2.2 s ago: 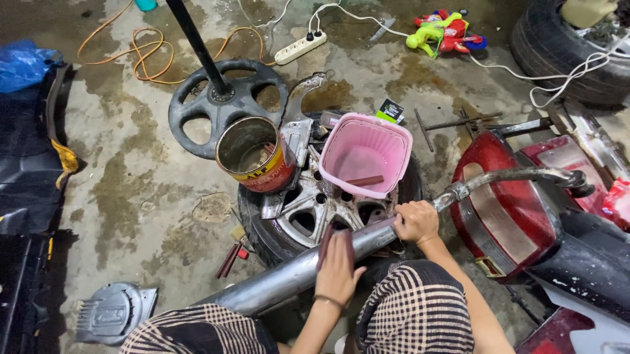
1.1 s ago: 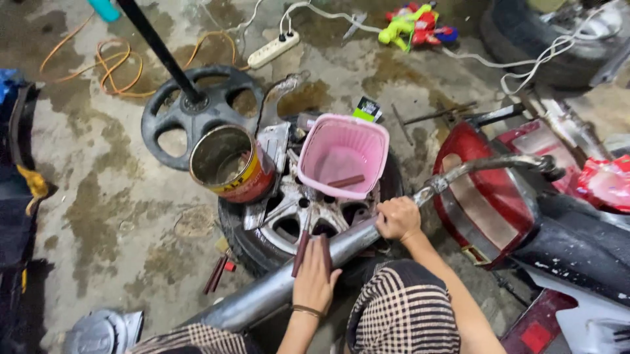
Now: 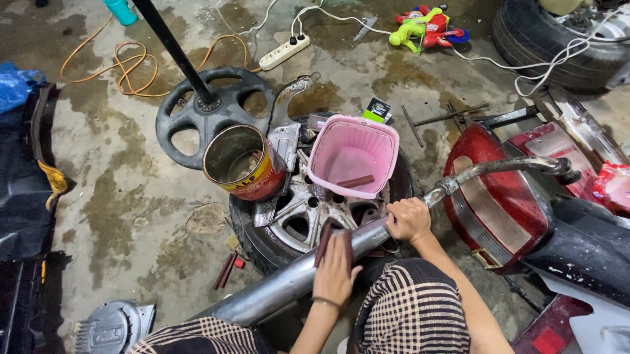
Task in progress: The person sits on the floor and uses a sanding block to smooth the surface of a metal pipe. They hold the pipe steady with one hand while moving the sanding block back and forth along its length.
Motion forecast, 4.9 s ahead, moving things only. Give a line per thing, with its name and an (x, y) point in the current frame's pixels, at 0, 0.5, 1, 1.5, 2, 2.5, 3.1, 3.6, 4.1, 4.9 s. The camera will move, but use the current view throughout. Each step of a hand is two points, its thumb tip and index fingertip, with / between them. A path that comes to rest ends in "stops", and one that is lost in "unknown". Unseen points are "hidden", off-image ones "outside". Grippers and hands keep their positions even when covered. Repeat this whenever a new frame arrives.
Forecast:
dark red folded sandpaper: (334, 246) (323, 254) (317, 260) (332, 228) (302, 243) (317, 231) (345, 227) (331, 235) (329, 239) (346, 235)
metal exhaust pipe: (371, 235) (369, 235) (369, 231) (367, 224) (371, 215) (363, 219) (371, 220) (371, 222) (378, 225) (378, 224)
left hand: (364, 267)/(342, 235) (354, 271)/(331, 240) (345, 277)/(326, 247) (362, 248)/(342, 217) (333, 254)/(307, 229) (348, 248)/(326, 219) (378, 242)/(348, 214) (371, 250)/(335, 219) (364, 252)/(333, 227) (388, 262)/(353, 223)
right hand: (389, 214)/(390, 214) (388, 214)/(390, 213) (386, 210)/(388, 210) (382, 200)/(384, 201) (386, 187)/(387, 193) (368, 197)/(380, 197) (377, 193)/(388, 205) (381, 192)/(387, 198) (390, 200)/(393, 196) (389, 201)/(392, 196)

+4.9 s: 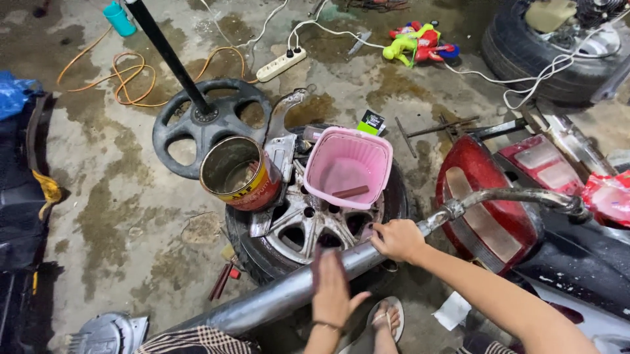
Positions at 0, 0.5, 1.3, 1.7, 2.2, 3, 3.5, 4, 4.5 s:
dark red folded sandpaper: (329, 268) (291, 289) (299, 284) (346, 255) (303, 279) (323, 267) (280, 287) (324, 263) (340, 255)
left hand: (371, 297)/(336, 256) (333, 307)/(298, 275) (342, 308)/(306, 270) (391, 285)/(355, 243) (355, 301)/(309, 272) (374, 291)/(328, 250) (328, 301)/(282, 272) (370, 289)/(332, 249) (389, 284)/(350, 244)

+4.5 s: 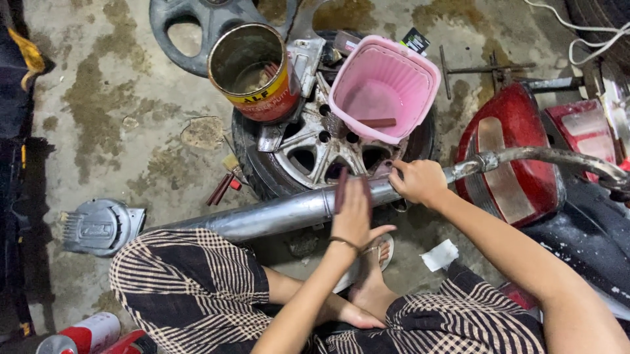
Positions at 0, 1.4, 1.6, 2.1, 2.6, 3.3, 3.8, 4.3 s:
dark red folded sandpaper: (352, 194) (339, 198) (353, 192) (339, 197) (293, 206) (292, 211) (341, 200) (345, 198)
left hand: (397, 231)/(366, 184) (387, 230)/(347, 185) (400, 224)/(363, 181) (389, 232)/(348, 184) (342, 233)/(299, 193) (338, 237)/(297, 199) (384, 235)/(353, 190) (392, 236)/(356, 188)

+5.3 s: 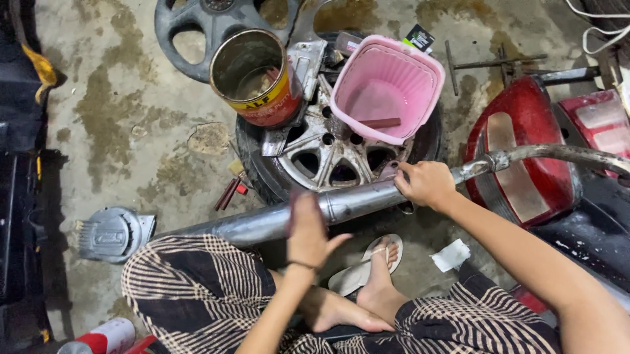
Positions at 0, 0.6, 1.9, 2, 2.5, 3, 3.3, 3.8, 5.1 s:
dark red folded sandpaper: (305, 212) (348, 200) (363, 196) (359, 196) (325, 209) (311, 214) (349, 193) (324, 203) (302, 214)
left hand: (354, 236)/(312, 193) (393, 233)/(360, 189) (410, 233)/(372, 186) (404, 234)/(370, 189) (380, 232)/(329, 193) (352, 228)/(314, 199) (402, 226)/(357, 181) (371, 226)/(330, 190) (353, 231)/(306, 195)

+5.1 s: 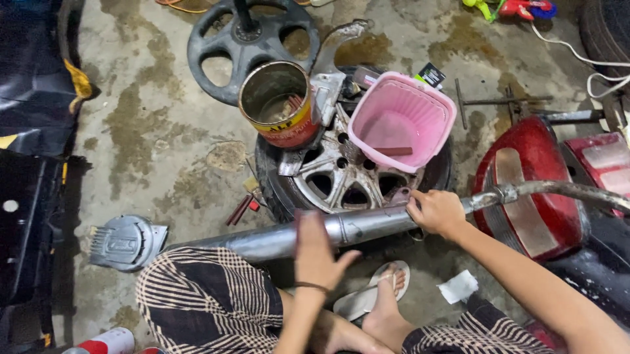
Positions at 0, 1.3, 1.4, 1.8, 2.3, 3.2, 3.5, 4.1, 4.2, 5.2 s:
dark red folded sandpaper: (311, 231) (356, 218) (360, 222) (333, 239) (353, 222) (310, 237) (363, 208) (328, 219) (345, 214) (376, 210)
left hand: (360, 251)/(316, 213) (401, 251)/(365, 202) (403, 257)/(368, 207) (377, 269)/(343, 223) (396, 254)/(364, 209) (351, 248)/(310, 219) (409, 237)/(373, 198) (373, 239)/(332, 207) (392, 234)/(350, 201) (419, 243)/(386, 202)

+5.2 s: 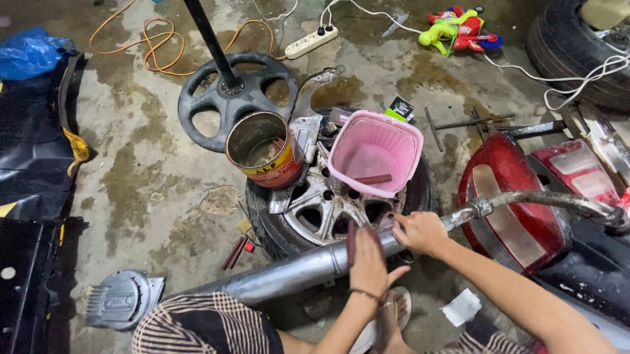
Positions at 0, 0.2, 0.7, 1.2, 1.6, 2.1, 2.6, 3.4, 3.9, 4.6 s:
dark red folded sandpaper: (364, 244) (357, 246) (321, 259) (360, 247) (309, 265) (337, 252) (333, 257) (371, 244) (304, 268) (352, 250)
left hand: (410, 273)/(372, 234) (397, 276)/(367, 234) (370, 281)/(325, 246) (404, 284)/(372, 238) (352, 285)/(314, 250) (383, 282)/(345, 241) (379, 286)/(343, 244) (414, 280)/(384, 232) (348, 285)/(306, 253) (396, 279)/(359, 237)

